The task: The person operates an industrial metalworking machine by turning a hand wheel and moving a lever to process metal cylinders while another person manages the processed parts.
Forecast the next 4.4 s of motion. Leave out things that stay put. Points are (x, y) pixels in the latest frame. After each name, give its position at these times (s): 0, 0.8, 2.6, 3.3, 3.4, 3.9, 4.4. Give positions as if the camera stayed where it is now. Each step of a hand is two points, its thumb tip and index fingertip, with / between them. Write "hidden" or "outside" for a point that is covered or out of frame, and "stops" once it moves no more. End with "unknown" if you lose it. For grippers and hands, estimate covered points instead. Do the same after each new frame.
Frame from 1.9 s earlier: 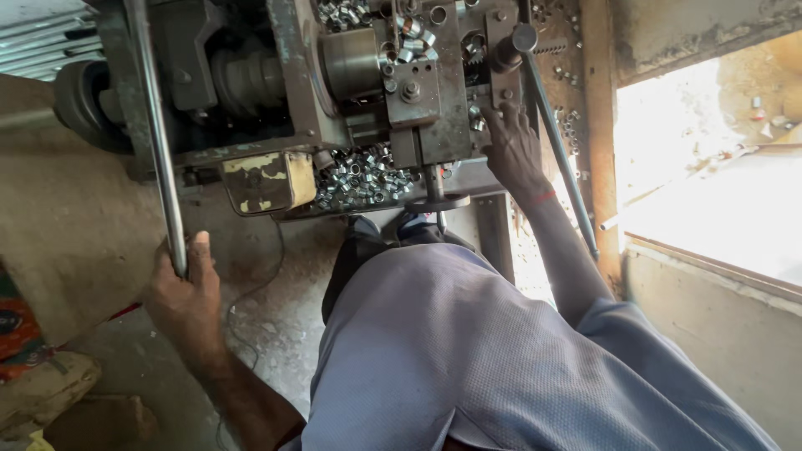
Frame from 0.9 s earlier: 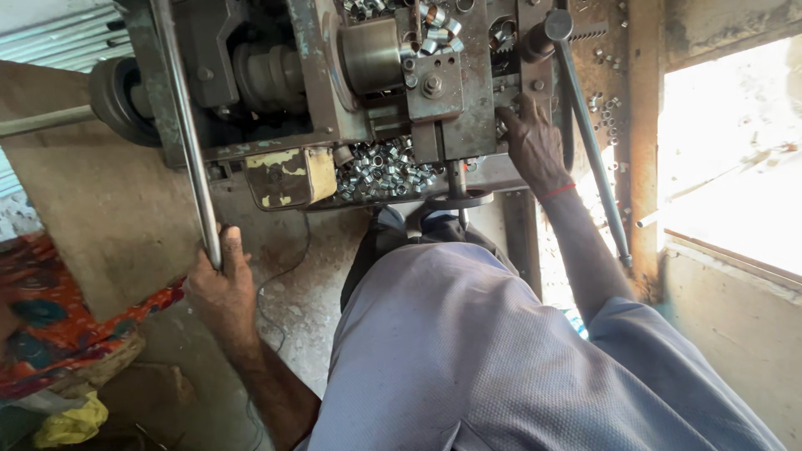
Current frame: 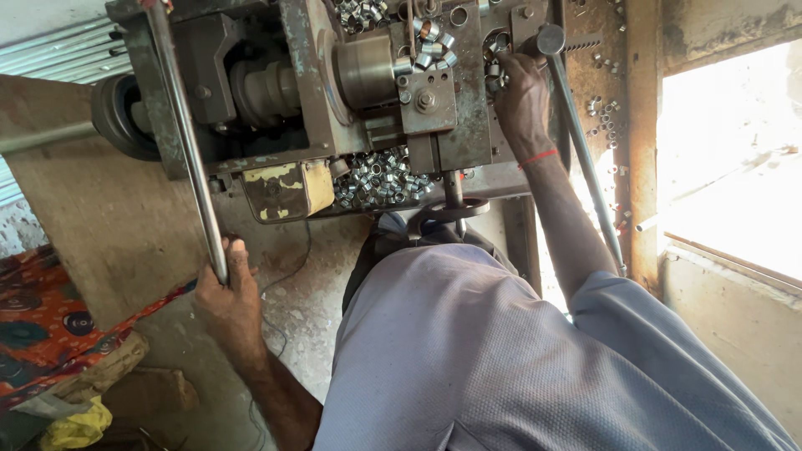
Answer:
long steel lever: (189, 140) (268, 19) (146, 116) (156, 119) (168, 120) (218, 152) (250, 184)
bunch of small metal rings: (432, 45) (432, 45) (432, 45) (432, 45) (432, 45) (432, 45) (423, 91)
left hand: (241, 242)/(227, 239) (328, 156)/(312, 157) (198, 213)/(199, 227) (202, 205)/(204, 223) (212, 206)/(214, 223) (255, 226)/(254, 240) (281, 246)/(278, 257)
right hand: (506, 66)/(499, 48) outside outside (431, 17)/outside (431, 2)/outside unknown

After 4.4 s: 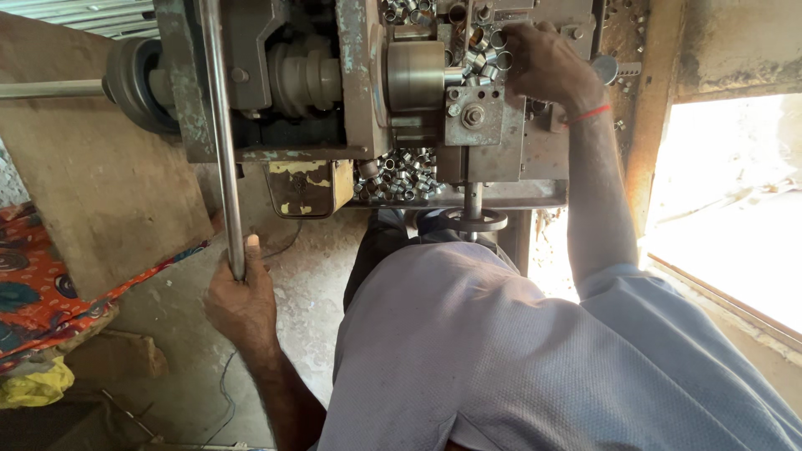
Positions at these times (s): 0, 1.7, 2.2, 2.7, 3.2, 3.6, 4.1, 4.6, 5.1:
long steel lever: (224, 138) (258, 231) (213, 248) (178, 249) (140, 253) (133, 260) (145, 279) (164, 290) (175, 298)
black hand wheel: (472, 220) (472, 220) (472, 220) (461, 297) (451, 308) (447, 315) (454, 326) (462, 342) (470, 350)
left hand: (256, 236)/(249, 249) (293, 320)/(261, 316) (151, 399)/(178, 381) (72, 431)/(107, 397) (10, 425)/(49, 401) outside/(35, 408) (49, 438)/(47, 420) (78, 446)/(62, 436) outside/(94, 432)
right hand: (514, 71)/(504, 28) (592, 90)/(556, 48) (511, 288)/(517, 284) (446, 308)/(456, 291) (414, 298)/(420, 301) (420, 333)/(419, 329) (425, 336)/(427, 332) (482, 365)/(453, 363) (505, 376)/(472, 371)

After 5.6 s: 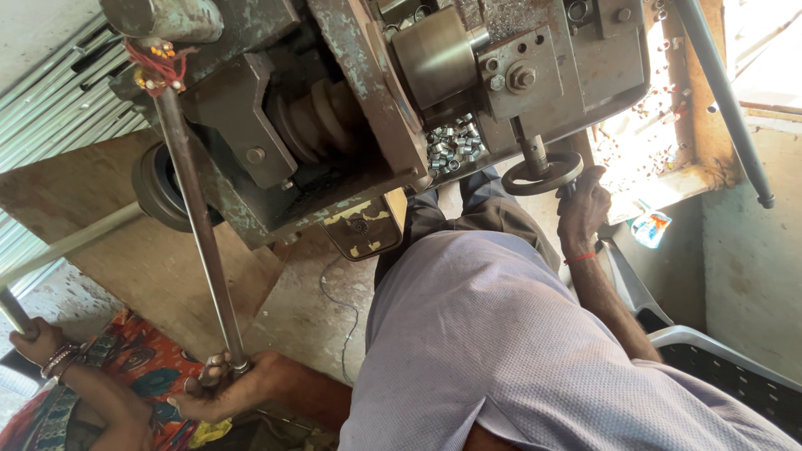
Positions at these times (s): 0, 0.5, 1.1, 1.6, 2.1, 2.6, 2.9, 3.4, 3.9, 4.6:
long steel lever: (202, 229) (213, 225) (242, 220) (248, 220) (261, 222) (273, 221) (286, 220) (293, 222) (317, 229) (315, 232)
black hand wheel: (541, 173) (549, 169) (566, 164) (587, 167) (602, 170) (619, 169) (624, 171) (618, 180) (620, 187) (637, 196)
left hand: (173, 400)/(191, 379) (220, 365)/(187, 388) (237, 383)/(235, 378) (258, 356)/(219, 389) (235, 393)/(247, 371) (260, 377)/(253, 370) (272, 377)/(270, 371) (272, 394)/(278, 371) (314, 388)/(311, 378) (290, 400)/(299, 377)
right hand: (604, 167)/(563, 192) (521, 184)/(528, 175) (567, 170)/(565, 155) (576, 193)/(566, 196) (594, 182)/(578, 201) (667, 171)/(619, 198) (677, 165)/(627, 194) (593, 187)/(590, 185) (600, 192)/(600, 178) (599, 207)/(594, 208)

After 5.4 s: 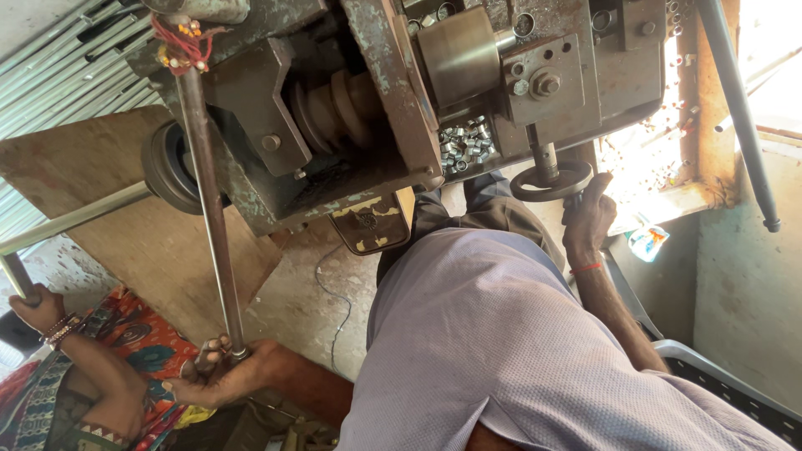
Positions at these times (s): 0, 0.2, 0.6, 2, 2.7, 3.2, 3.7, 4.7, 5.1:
long steel lever: (213, 213) (215, 213) (215, 213) (221, 213) (224, 212) (228, 212) (227, 212) (233, 214) (237, 214)
black hand wheel: (551, 179) (552, 181) (554, 180) (565, 181) (565, 181) (566, 181) (569, 181) (575, 184) (575, 185)
left hand: (167, 386)/(193, 363) (168, 386)/(192, 362) (174, 388)/(193, 365) (180, 395)/(190, 366) (181, 388)/(198, 364) (192, 392)/(213, 366) (177, 393)/(203, 368) (188, 391)/(209, 367) (193, 392)/(213, 367)
right hand: (611, 172)/(568, 200) (605, 180)/(571, 208) (560, 183)/(555, 193) (615, 179)/(576, 199) (533, 193)/(537, 197) (545, 199)/(551, 188) (563, 196)/(554, 189) (635, 183)/(589, 211) (600, 187)/(578, 213)

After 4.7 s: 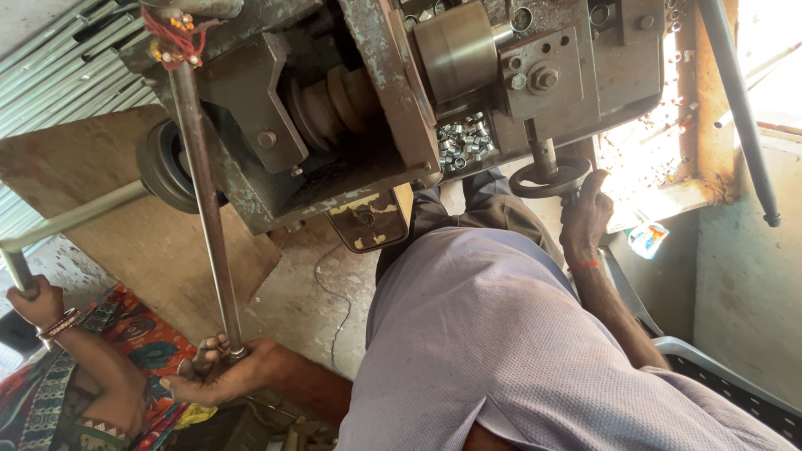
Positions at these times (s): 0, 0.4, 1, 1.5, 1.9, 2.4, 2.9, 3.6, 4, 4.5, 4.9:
long steel lever: (209, 209) (213, 209) (213, 209) (213, 209) (217, 209) (218, 210) stops
left hand: (163, 383)/(186, 360) (169, 384)/(190, 360) (174, 389)/(197, 363) (161, 387)/(189, 363) (165, 387)/(192, 365) (171, 388)/(196, 365) (175, 385)/(198, 363) (197, 379)/(204, 365) (174, 384)/(194, 363) stops
right hand: (606, 174)/(565, 203) (573, 179)/(555, 205) (528, 198)/(532, 190) (538, 198)/(536, 192) (545, 193)/(538, 205) (614, 179)/(569, 204) (534, 194)/(530, 194) (547, 183)/(548, 171) (565, 184)/(560, 174) (613, 178)/(575, 198) (626, 175)/(588, 209)

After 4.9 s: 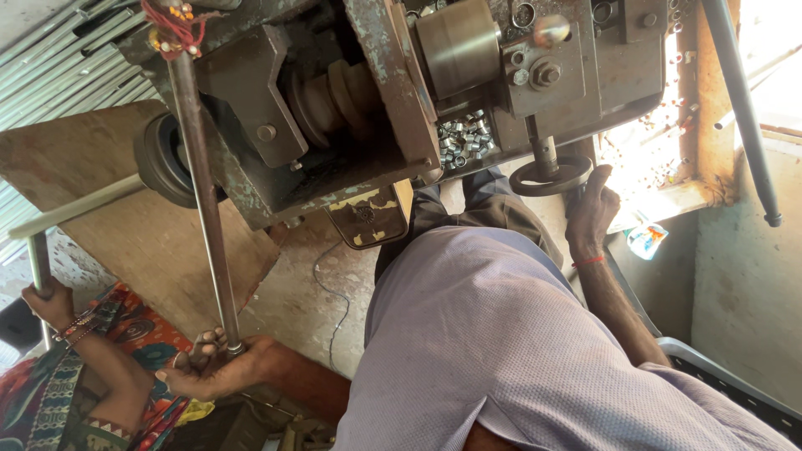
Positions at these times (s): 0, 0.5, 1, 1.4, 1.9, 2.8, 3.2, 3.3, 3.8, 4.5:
left hand: (159, 376)/(180, 355) (159, 379)/(184, 354) (200, 372)/(170, 374) (158, 378)/(183, 354) (184, 368)/(172, 358) (196, 368)/(174, 360) (185, 381)/(192, 358) (188, 387)/(207, 357) (167, 379)/(195, 354) (177, 382)/(190, 354)
right hand: (612, 169)/(575, 204) (557, 184)/(558, 188) (528, 181)/(530, 178) (550, 181)/(545, 172) (603, 173)/(564, 185) (526, 184)/(530, 189) (530, 198)/(532, 193) (538, 186)/(540, 176) (565, 183)/(559, 172) (614, 174)/(571, 201)

